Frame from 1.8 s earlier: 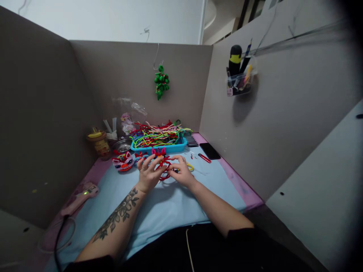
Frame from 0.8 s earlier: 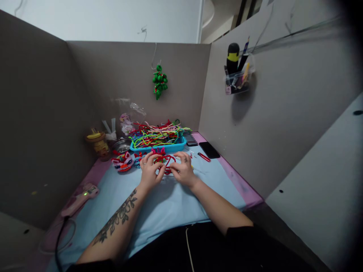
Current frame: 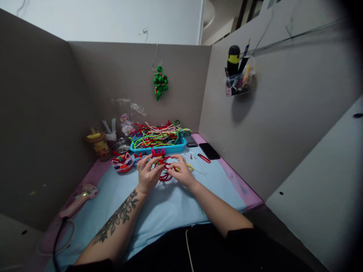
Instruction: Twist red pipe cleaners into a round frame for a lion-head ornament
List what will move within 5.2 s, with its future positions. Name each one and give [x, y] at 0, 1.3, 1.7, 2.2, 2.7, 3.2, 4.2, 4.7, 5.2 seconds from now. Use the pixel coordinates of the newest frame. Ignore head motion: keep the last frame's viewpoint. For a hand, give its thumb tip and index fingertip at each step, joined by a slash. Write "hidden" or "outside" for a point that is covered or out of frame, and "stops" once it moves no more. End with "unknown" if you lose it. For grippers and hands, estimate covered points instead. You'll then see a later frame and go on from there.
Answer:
left hand: [162, 168]/[164, 166] [164, 168]/[161, 157] [160, 163]/[164, 159] [164, 169]/[167, 168] [165, 168]/[166, 164] [165, 168]/[167, 163] [165, 167]/[166, 162] [164, 170]/[168, 169] [168, 172]/[168, 171]

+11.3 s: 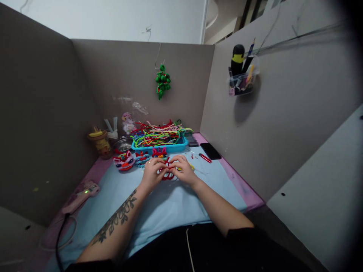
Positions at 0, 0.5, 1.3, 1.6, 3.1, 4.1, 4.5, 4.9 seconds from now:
left hand: [167, 169]/[167, 169] [166, 169]/[166, 160] [166, 167]/[163, 163] [165, 170]/[164, 167] [169, 168]/[164, 166] [168, 167]/[164, 165] [167, 169]/[166, 168] [167, 166]/[162, 163]

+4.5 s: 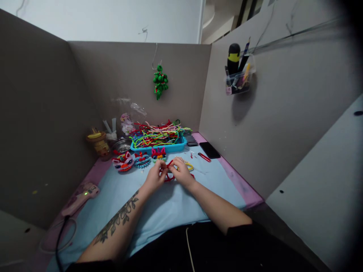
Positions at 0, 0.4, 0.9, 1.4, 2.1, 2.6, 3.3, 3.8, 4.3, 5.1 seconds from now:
left hand: [167, 169]/[166, 168] [166, 166]/[161, 163] [167, 168]/[163, 166] [160, 163]/[162, 161] [166, 168]/[165, 172] [165, 166]/[165, 169] [166, 166]/[166, 169] [167, 168]/[166, 171] [164, 166]/[164, 169] [165, 169]/[167, 169]

